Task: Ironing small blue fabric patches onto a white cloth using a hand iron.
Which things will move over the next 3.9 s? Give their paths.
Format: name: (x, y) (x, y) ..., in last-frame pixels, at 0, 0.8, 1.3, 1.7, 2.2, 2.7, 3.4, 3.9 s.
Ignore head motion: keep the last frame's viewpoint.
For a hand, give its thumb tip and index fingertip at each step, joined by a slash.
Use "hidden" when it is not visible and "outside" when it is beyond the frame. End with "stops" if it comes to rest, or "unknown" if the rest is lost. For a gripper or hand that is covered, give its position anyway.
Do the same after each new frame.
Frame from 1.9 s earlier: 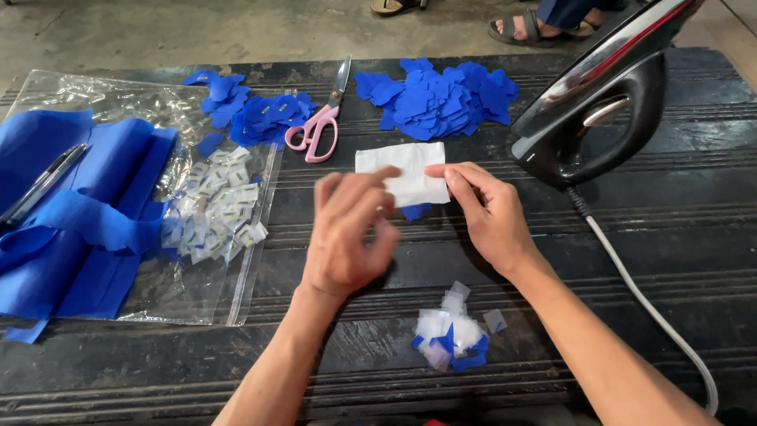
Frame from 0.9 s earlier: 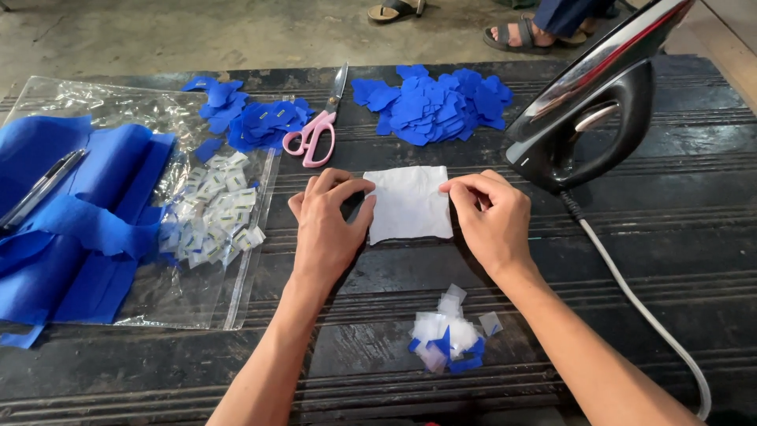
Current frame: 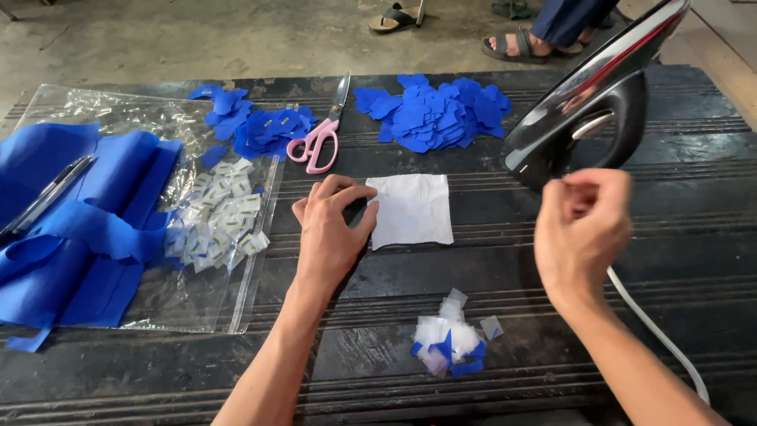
white cloth square: (409, 211) (409, 211) (389, 200) (410, 206) stops
black and chrome hand iron: (589, 104) (552, 90) (499, 178) (513, 167) (500, 209) stops
right hand: (562, 188)/(573, 183) (583, 108)/(598, 117) (488, 142)/(523, 146) (506, 134)/(542, 133) (477, 199)/(513, 181) (487, 204)/(518, 186) (491, 210)/(517, 187) (483, 208)/(516, 189)

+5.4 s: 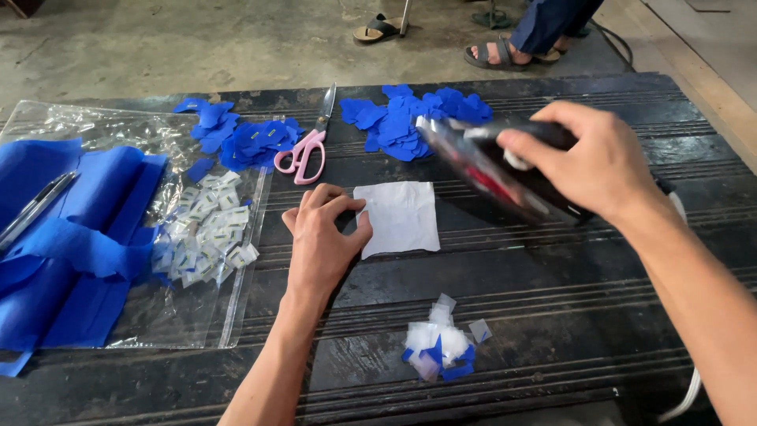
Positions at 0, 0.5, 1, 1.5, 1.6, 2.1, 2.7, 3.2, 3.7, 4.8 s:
white cloth square: (396, 218) (396, 218) (396, 218) (395, 217) (396, 219) (389, 209) (388, 206) (387, 203) (376, 188) (341, 178)
black and chrome hand iron: (509, 168) (545, 104) (561, 109) stops
left hand: (364, 217)/(367, 211) (365, 217)/(368, 211) (363, 215)/(366, 206) (421, 266)/(396, 205) (416, 266)/(394, 206) (400, 228)/(388, 218) (386, 216)/(384, 222) (382, 210)/(381, 221) (365, 217)/(374, 208) (346, 217)/(349, 194)
right hand: (508, 141)/(526, 144) (583, 101)/(575, 121) (596, 121)/(586, 141) (529, 186)/(559, 186) (497, 193)/(512, 188) (459, 211)/(456, 205) (416, 221)/(413, 217) (417, 222)/(413, 219) (415, 224)/(417, 225) (407, 226)/(412, 220)

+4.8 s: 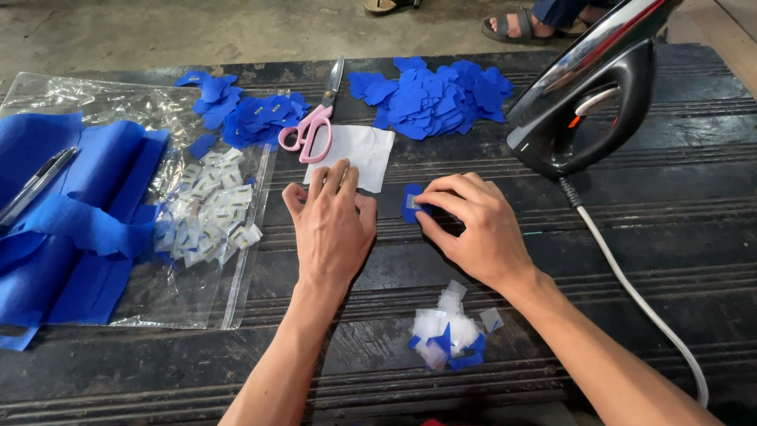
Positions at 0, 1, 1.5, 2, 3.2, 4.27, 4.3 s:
left hand: (353, 198)/(356, 174) (404, 221)/(403, 197) stops

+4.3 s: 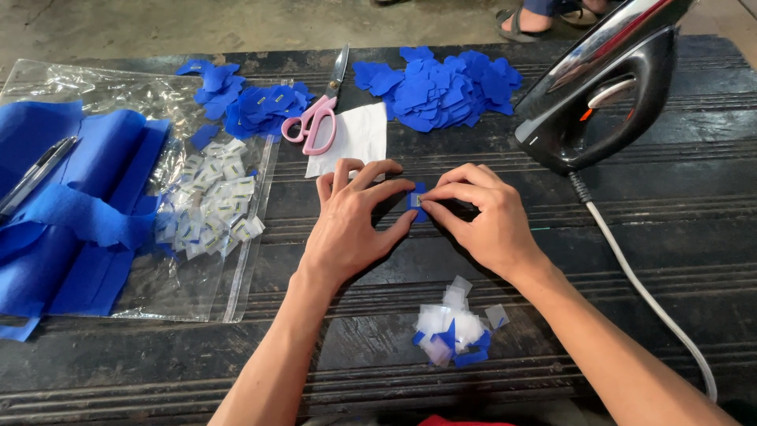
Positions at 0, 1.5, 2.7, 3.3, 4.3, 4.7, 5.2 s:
blue fabric patch with label: (418, 201) (416, 196) (423, 199) (425, 200) (425, 189) (429, 186) (428, 193)
clear label backing film: (416, 200) (416, 198) (444, 181) (429, 273) (431, 281) stops
left hand: (412, 216)/(409, 192) (408, 207)/(405, 192) (409, 206)/(403, 193) (413, 212)/(405, 199) (414, 198)/(412, 172) (425, 187)/(403, 159) (423, 197)/(415, 159)
right hand: (426, 200)/(425, 199) (422, 203)/(422, 197) (455, 177)/(453, 185) (436, 272)/(437, 264) (424, 194)/(421, 181) (426, 196)/(427, 178) (423, 196)/(425, 159)

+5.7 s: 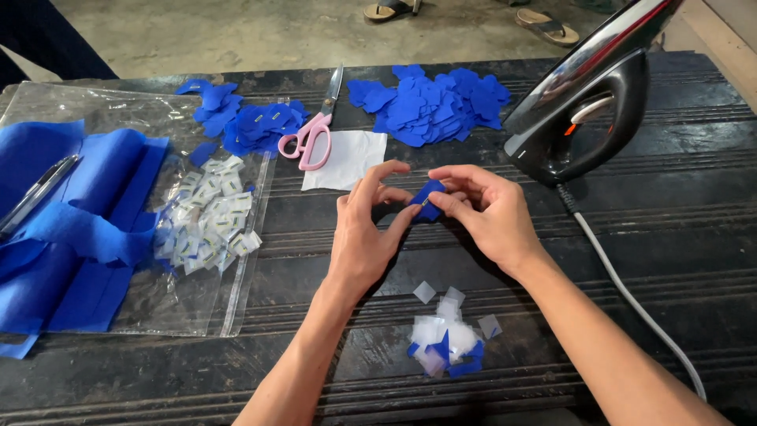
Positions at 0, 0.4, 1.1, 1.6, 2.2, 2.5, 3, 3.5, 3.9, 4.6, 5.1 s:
blue fabric patch with label: (428, 201) (428, 204) (421, 210) (421, 210) (419, 210) (420, 208) (423, 207) (420, 205) (419, 206) (294, 110) (280, 116)
left hand: (419, 210)/(408, 169) (420, 211)/(409, 170) (416, 205)/(405, 174) (418, 209)/(405, 174) (417, 209)/(403, 171) (413, 205)/(399, 172) (413, 204)/(400, 173) (413, 204)/(402, 195) (417, 207)/(406, 184) (281, 116)/(285, 113) (274, 114)/(276, 108)
right hand: (429, 198)/(431, 173) (427, 206)/(427, 178) stops

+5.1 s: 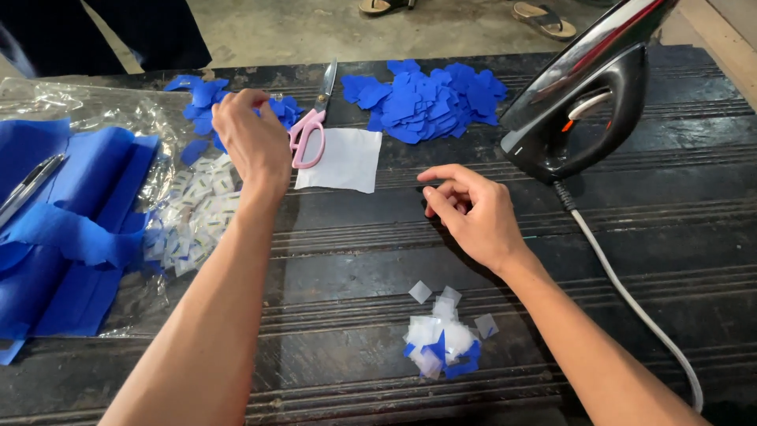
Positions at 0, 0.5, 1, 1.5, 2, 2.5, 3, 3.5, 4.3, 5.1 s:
plain blue fabric patch: hidden hidden (407, 135) (406, 138) (412, 173) (412, 195) (408, 206) stops
left hand: (266, 110)/(269, 104) (283, 118)/(291, 119) (388, 175)/(388, 168) (385, 174)/(388, 168) (394, 182)/(405, 174) (394, 185)/(404, 198) (384, 186)/(400, 193) (378, 187)/(396, 194) (381, 187)/(396, 191) (390, 181)/(403, 172)
right hand: (430, 193)/(420, 180) (432, 194)/(421, 181) (426, 170)/(416, 158) (414, 169)/(401, 151) (431, 177)/(419, 162) (419, 203)/(420, 190) (421, 203)/(420, 193) (418, 207)/(420, 195) stops

